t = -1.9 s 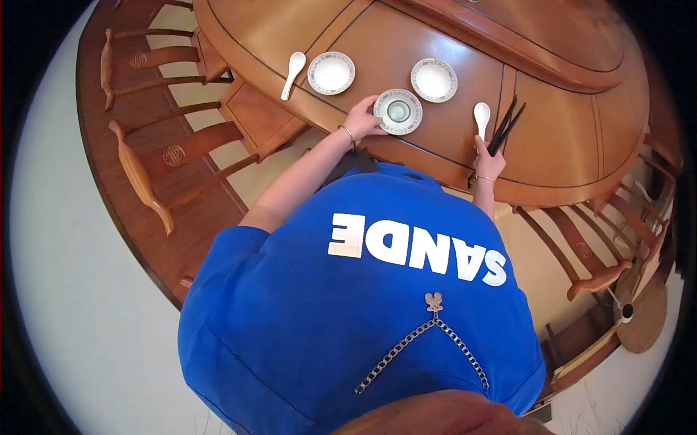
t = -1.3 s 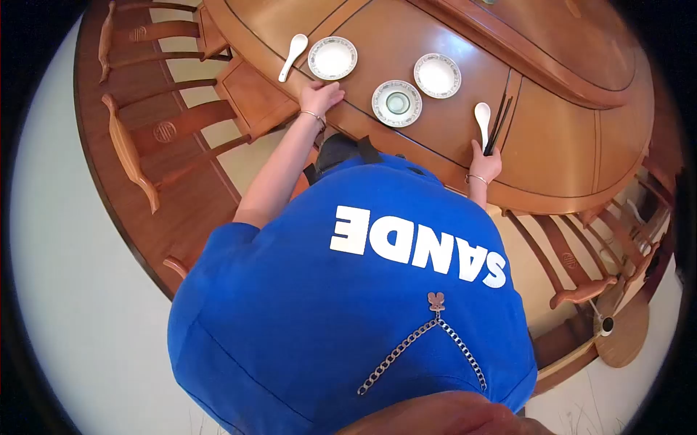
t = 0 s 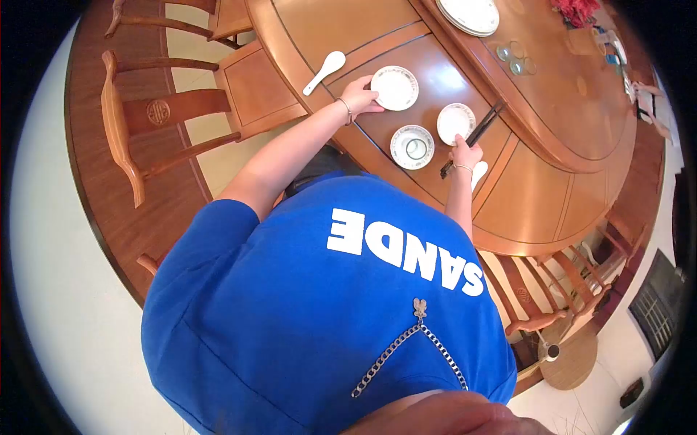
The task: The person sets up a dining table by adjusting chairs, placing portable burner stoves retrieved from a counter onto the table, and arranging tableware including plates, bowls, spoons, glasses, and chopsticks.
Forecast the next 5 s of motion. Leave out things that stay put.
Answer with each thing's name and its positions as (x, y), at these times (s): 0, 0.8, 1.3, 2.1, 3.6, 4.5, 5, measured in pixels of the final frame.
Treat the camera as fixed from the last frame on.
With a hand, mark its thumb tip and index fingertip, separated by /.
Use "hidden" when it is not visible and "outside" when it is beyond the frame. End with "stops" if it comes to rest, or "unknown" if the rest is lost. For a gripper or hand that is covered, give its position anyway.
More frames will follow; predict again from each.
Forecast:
small white patterned bowl: (394, 88) (390, 88) (397, 90) (397, 90) (394, 85) (446, 1) outside
small white patterned bowl: (455, 123) (393, 86) (399, 88) (399, 88) (394, 84) (447, 1) outside
small white patterned bowl: (412, 147) (412, 147) (412, 147) (414, 119) (395, 84) (452, 4) outside
clear drinking glass: (415, 149) (415, 149) (415, 149) (464, 162) (426, 152) stops
white ceramic spoon: (327, 70) (327, 70) (327, 70) (327, 70) (332, 64) (333, 49) (329, 50)
bunch of black chopsticks: (476, 135) (407, 67) (446, 111) (500, 170) (429, 86) (478, 18) (483, 5)
left hand: (379, 95)/(379, 79) (381, 95)/(383, 81) (377, 104)/(368, 97) (396, 124)/(397, 111) (335, 66)/(322, 46) (321, 46)/(323, 32) (317, 44)/(321, 30)
right hand: (456, 134)/(459, 138) (409, 92)/(418, 86) (431, 132)/(442, 138) (474, 172)/(470, 174) (405, 96)/(417, 111) (454, 15)/(456, 22) (463, 3)/(466, 7)

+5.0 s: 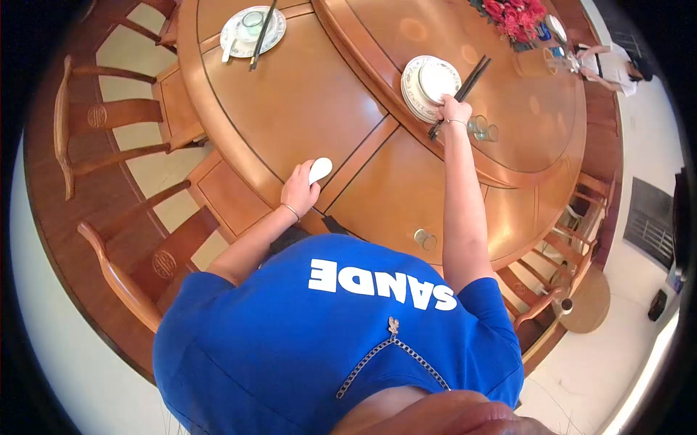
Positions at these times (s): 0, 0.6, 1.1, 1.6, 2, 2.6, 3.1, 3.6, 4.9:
clear drinking glass: (425, 239) (425, 239) (425, 239) (425, 239) (425, 239) (442, 229) (474, 150) (475, 144) (475, 144)
white ceramic spoon: (318, 171) (392, 58) (407, 56) (342, 99) (340, 183) (374, 204) (384, 208) (384, 208) (441, 218)
white ceramic spoon: (463, 235) (463, 235) (463, 235) (463, 235) (463, 235) (463, 235) hidden hidden (456, 216)
bunch of black chopsticks: (462, 94) (461, 108) (456, 101) (448, 169) (462, 245) (460, 221) (500, 141) (506, 172) (464, 219)
left hand: (314, 181)/(313, 163) (396, 68)/(391, 64) (409, 65)/(412, 58) (354, 111)/(349, 111) (345, 196)/(340, 193) (382, 219)/(373, 214) (392, 221)/(384, 215) (392, 221)/(383, 216) (448, 219)/(451, 214)
right hand: (442, 94)/(445, 99) (446, 117)/(448, 126) (440, 106)/(439, 113) (433, 178)/(429, 178) (446, 251)/(445, 255) (447, 238)/(458, 233) (484, 157)/(496, 156) (490, 181)/(499, 181) (449, 233)/(450, 233)

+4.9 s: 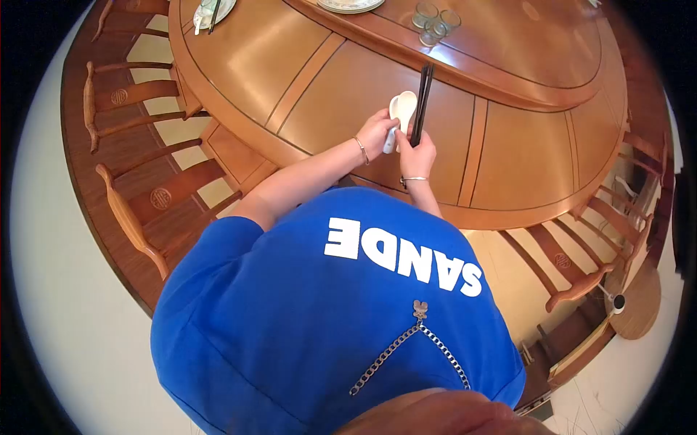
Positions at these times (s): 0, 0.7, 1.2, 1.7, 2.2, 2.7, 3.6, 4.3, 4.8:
white ceramic spoon: (393, 120) (421, 92) (472, 40) (457, 27) stops
white ceramic spoon: (405, 111) (422, 90) (473, 39) (457, 25) stops
bunch of black chopsticks: (419, 114) (429, 88) (484, 33) (468, 25) (448, 88) (375, 110) (284, 60) (276, 87) (290, 67)
pair of black chopsticks: (215, 15) (215, 15) (215, 15) (215, 15) (215, 15) outside (291, 66) hidden hidden
left hand: (398, 118)/(405, 113) (409, 89)/(420, 87) (351, 115)/(359, 110) (312, 135)/(321, 130) (238, 65)/(232, 63) (217, 19)/(213, 26) (276, 92)/(288, 79) (283, 79)/(288, 80) (296, 74)/(293, 80)
right hand: (397, 131)/(405, 136) (413, 111)/(418, 112) (462, 48)/(470, 55) (442, 39)/(457, 46) (430, 90)/(433, 95) (359, 127)/(360, 129) (285, 77)/(285, 83) (285, 98)/(284, 87) (281, 96)/(287, 82)

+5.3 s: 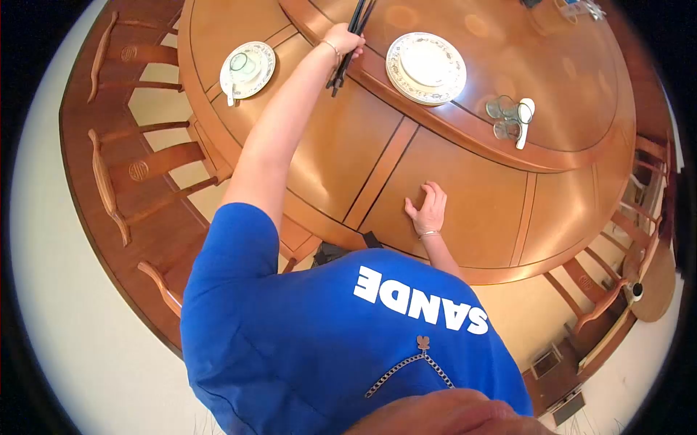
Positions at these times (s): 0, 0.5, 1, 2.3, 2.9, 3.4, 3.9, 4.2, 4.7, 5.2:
bunch of black chopsticks: (352, 41) (377, 17) (372, 42) stops
wooden chair: (338, 352) (338, 352) (338, 352) (338, 352) (338, 352) (338, 352) (338, 352) (345, 361) (338, 367) (331, 362)
left hand: (367, 39)/(364, 39) (368, 28)/(363, 23) (369, 35)/(353, 19) outside outside outside outside (334, 425)/(331, 424) (303, 403)/(302, 400) (277, 385)/(287, 376)
right hand: (411, 199)/(426, 186) (410, 199)/(426, 187) (410, 201)/(425, 188) (440, 284)/(446, 271) (441, 293)/(449, 281) (394, 375)/(395, 368) (364, 384)/(365, 377) (362, 390)/(367, 382) (354, 395)/(348, 395) (356, 389)/(354, 389)

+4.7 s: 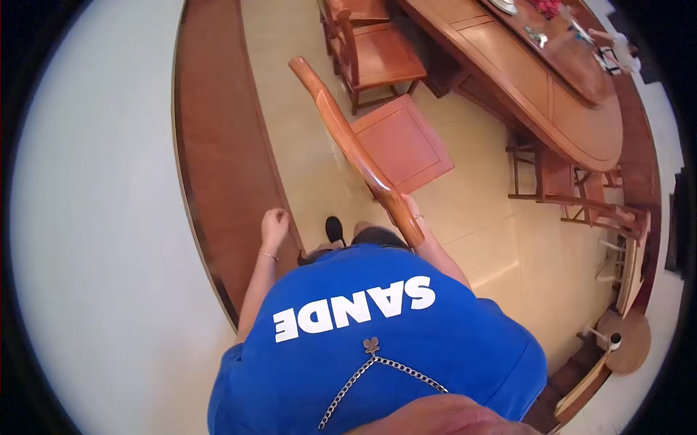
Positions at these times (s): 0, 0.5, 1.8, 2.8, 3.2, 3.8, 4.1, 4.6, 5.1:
wooden chair: (381, 150) (369, 151) (437, 124) (492, 139) (495, 150) (491, 142) stops
left hand: (286, 213)/(285, 213) (310, 98)/(318, 115) (410, 69)/(409, 70) (491, 83)/(490, 84) (495, 101)/(493, 100) (423, 127)/(419, 133) (341, 220)/(343, 223) (382, 164)/(378, 162) (260, 135)/(263, 138)
right hand: (395, 194)/(383, 197) (395, 194)/(389, 198) (480, 173)/(483, 179) (540, 159)/(542, 162) (540, 168)/(541, 170) (498, 202)/(495, 203) (484, 221)/(482, 223) (474, 170)/(473, 173) (396, 125)/(396, 129)

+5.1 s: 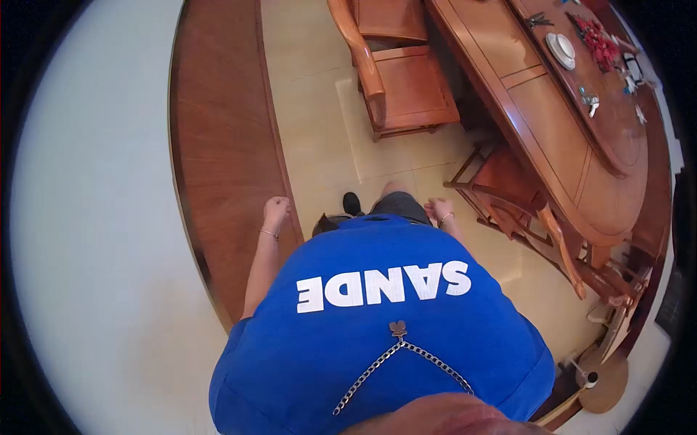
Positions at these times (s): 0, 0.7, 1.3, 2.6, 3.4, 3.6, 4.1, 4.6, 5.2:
wooden chair: (392, 82) (372, 68) (373, 59) (420, 70) (431, 82) stops
left hand: (288, 200)/(291, 202) (303, 51)/(307, 57) outside outside/(402, 0) (366, 1)/(363, 9) outside/(311, 4) outside outside outside
right hand: (429, 200)/(427, 202) (391, 90)/(373, 98) (393, 89)/(385, 89) (454, 82)/(450, 85) (437, 100)/(430, 96) (396, 82)/(388, 76) (339, 31)/(334, 32) (323, 7)/(319, 10) outside

